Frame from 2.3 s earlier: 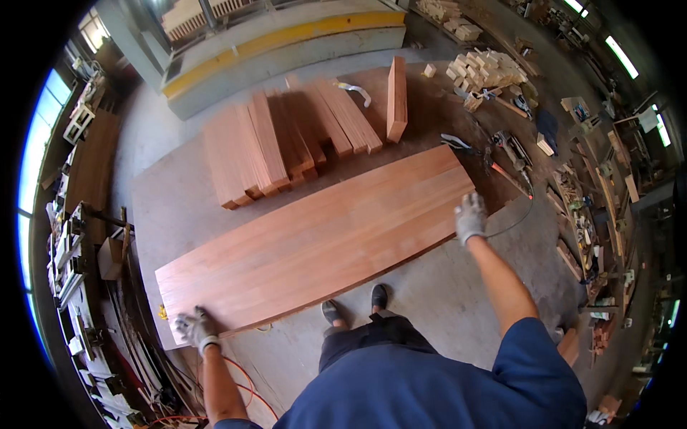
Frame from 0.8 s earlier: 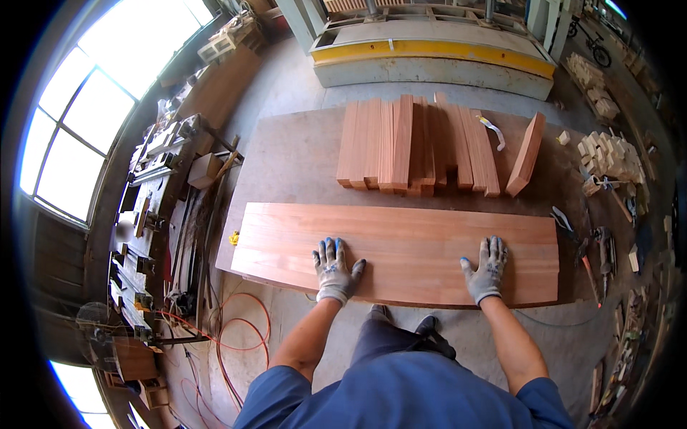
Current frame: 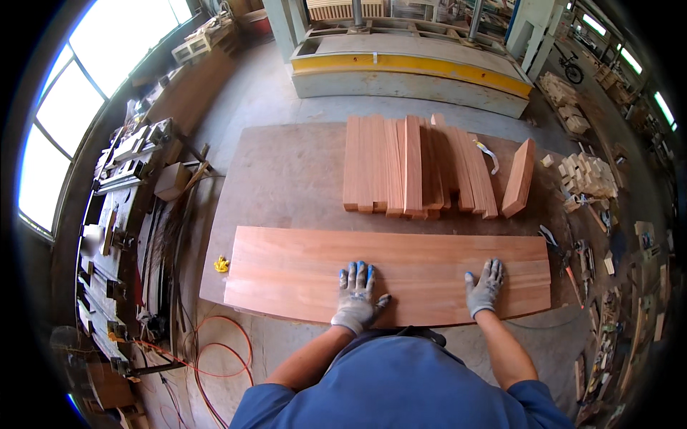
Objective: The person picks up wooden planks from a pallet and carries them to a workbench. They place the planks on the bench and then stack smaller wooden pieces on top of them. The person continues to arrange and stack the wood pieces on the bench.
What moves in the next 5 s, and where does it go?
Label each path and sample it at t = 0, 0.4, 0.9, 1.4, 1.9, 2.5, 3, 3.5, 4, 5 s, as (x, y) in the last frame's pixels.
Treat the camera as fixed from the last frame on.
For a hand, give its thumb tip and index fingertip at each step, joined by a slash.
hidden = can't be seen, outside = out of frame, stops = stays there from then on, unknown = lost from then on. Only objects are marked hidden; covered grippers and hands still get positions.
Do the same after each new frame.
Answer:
short reddish wooden slat: (413, 163) (413, 163) (413, 163) (414, 163) (420, 172) (411, 220) (411, 217) (415, 217) (412, 217) (390, 242)
short reddish wooden slat: (352, 161) (352, 161) (352, 161) (352, 161) (352, 161) (352, 161) (351, 162) (357, 163) (352, 157) (370, 257)
left hand: (387, 296)/(370, 267) (391, 297)/(378, 266) (392, 300)/(379, 269) (386, 299)/(374, 270) (387, 299)/(376, 270) (356, 215)/(343, 185) (358, 207)/(343, 189) (360, 218)/(346, 194) (357, 196)/(345, 189) (384, 274)/(383, 282)
right hand: (468, 276)/(491, 260) (466, 278)/(488, 263) (462, 274)/(484, 258) (403, 212)/(422, 203) (420, 222)/(432, 222) (409, 285)/(432, 273) (401, 280)/(431, 267) (406, 275)/(431, 264) (407, 275)/(430, 264) (416, 297)/(429, 282)

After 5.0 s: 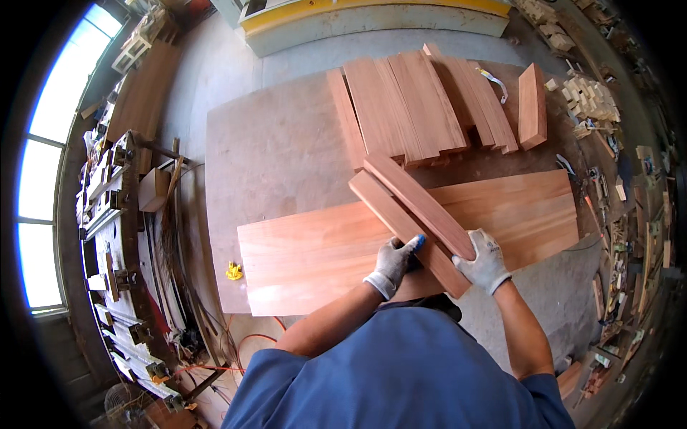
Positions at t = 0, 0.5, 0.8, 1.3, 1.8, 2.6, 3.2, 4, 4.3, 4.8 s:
short reddish wooden slat: (421, 204) (416, 209) (416, 216) (431, 217) (443, 214) (436, 232) (438, 236) (438, 234) (445, 227) (436, 211)
short reddish wooden slat: (403, 225) (398, 220) (401, 226) (422, 231) (435, 234) (431, 240) (436, 242) (438, 242) (441, 236) (428, 233)
left hand: (419, 238)/(418, 245) (419, 242)/(418, 259) (413, 245)/(407, 253) (378, 190)/(372, 183) (378, 197)/(376, 172) (373, 217)/(389, 194) (378, 218)/(396, 200) (373, 224)/(394, 205) (391, 216)/(395, 184) (396, 216)/(387, 170)
right hand: (457, 257)/(467, 237) (439, 271)/(461, 229) (442, 274)/(462, 233) (475, 256)/(493, 224) (505, 252)/(512, 243) (481, 272)/(491, 253) (480, 272)/(489, 253) (477, 280)/(486, 254) (480, 269)/(493, 242) (471, 258)/(489, 220)

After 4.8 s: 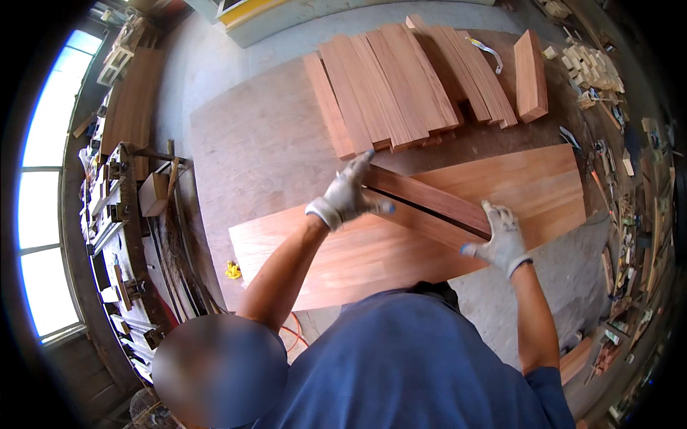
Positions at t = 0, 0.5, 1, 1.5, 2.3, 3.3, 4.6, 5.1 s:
short reddish wooden slat: (421, 223) (420, 229) (419, 229) (420, 230) (419, 227) (426, 229) (430, 218) (435, 217)
short reddish wooden slat: (345, 97) (345, 97) (347, 93) (311, 117) (345, 146) (422, 250) (424, 238) (429, 236)
left hand: (387, 206)/(375, 157) (381, 205)/(364, 160) (381, 152)/(351, 139) (321, 178)/(344, 157) (348, 242)/(329, 212) (360, 242)/(345, 208) (366, 219)/(346, 184) (400, 206)/(378, 170)
right hand: (470, 245)/(489, 204) (469, 263)/(486, 219) (468, 262)/(485, 221) (469, 262)/(486, 220) (472, 261)/(488, 217) (473, 292)/(497, 269) (475, 275)/(508, 233) (464, 261)/(483, 204)

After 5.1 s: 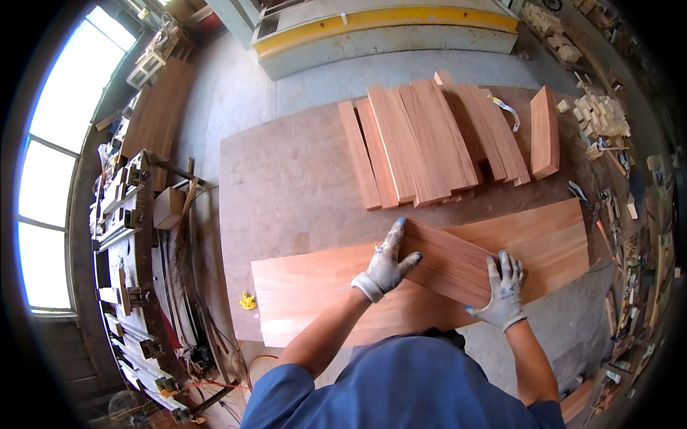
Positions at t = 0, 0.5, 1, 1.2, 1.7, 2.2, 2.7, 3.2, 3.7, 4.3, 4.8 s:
short reddish wooden slat: (456, 249) (474, 242) stops
short reddish wooden slat: (449, 267) (464, 260) stops
short reddish wooden slat: (441, 284) (455, 277) stops
short reddish wooden slat: (359, 154) (359, 154) (359, 154) (359, 145) (350, 146) (344, 149) (454, 226) (452, 305) (454, 298) (451, 299) (447, 292)
left hand: (419, 256)/(400, 221) (402, 201)/(390, 170) (411, 191)/(385, 158) (387, 201)/(368, 168) (361, 203)/(357, 177) (355, 185)/(350, 182) (396, 294)/(395, 250) (426, 305)/(442, 291) (399, 291)/(390, 258) (402, 291)/(395, 257) (400, 210)/(377, 180)
right hand: (473, 309)/(494, 257) (482, 306)/(504, 257) (481, 306)/(504, 257) (482, 306)/(504, 258) (481, 306)/(504, 257) (480, 305)/(503, 257) (485, 301)/(507, 256) (518, 322)/(525, 314) (492, 329)/(512, 310) (499, 330)/(523, 308) (463, 277)/(492, 247)

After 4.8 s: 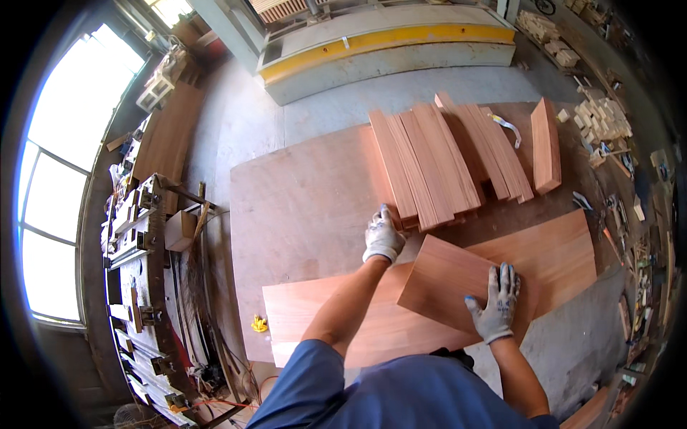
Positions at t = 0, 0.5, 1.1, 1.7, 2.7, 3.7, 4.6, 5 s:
short reddish wooden slat: (447, 314) (447, 314) (447, 314) (447, 314) (447, 314) (447, 314) (466, 308) (465, 307)
short reddish wooden slat: (381, 178) (367, 185) (395, 249) (436, 342) (453, 336) (460, 325) stops
left hand: (407, 234)/(383, 205) (372, 229)/(360, 214) (400, 280)/(407, 253) (406, 363)/(420, 331) (396, 327)/(393, 295) (406, 318)/(401, 289) stops
right hand: (469, 298)/(497, 267) (468, 300)/(496, 269) (472, 296)/(497, 266) (484, 336)/(491, 304) (489, 360)/(509, 344) (502, 347)/(516, 335) (503, 346)/(514, 333) (507, 340)/(516, 326)

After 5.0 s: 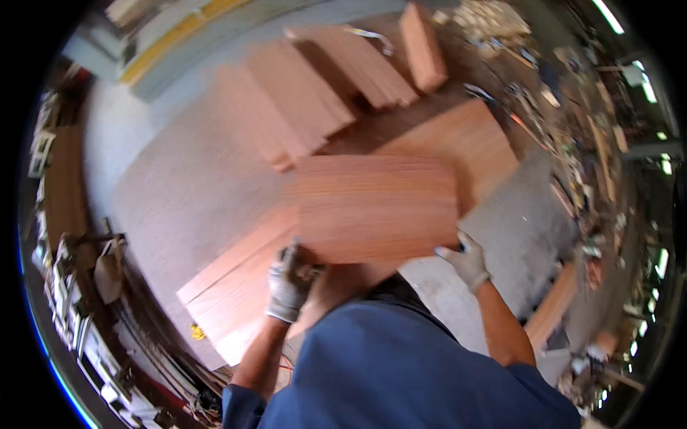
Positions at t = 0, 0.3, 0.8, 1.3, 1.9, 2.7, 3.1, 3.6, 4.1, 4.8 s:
short reddish wooden slat: (252, 115) (252, 115) (252, 107) (245, 114) (334, 203) (379, 277) (380, 269) stops
left hand: (320, 269)/(302, 240) (308, 242)/(283, 215) (294, 150)/(258, 143) (272, 154)/(270, 157) (320, 285)/(306, 242) (316, 299)/(301, 265) (302, 284)/(283, 263) (303, 274)/(297, 266) (309, 260)/(302, 266) (320, 283)/(298, 263)
right hand: (440, 251)/(444, 233) (432, 233)/(453, 201) (388, 227)/(408, 190) (388, 227)/(407, 189) (411, 215)/(417, 191) (447, 256)/(444, 252) (448, 255)/(444, 251) (458, 251)/(445, 269) (452, 248)/(445, 260) (448, 267)/(446, 251)

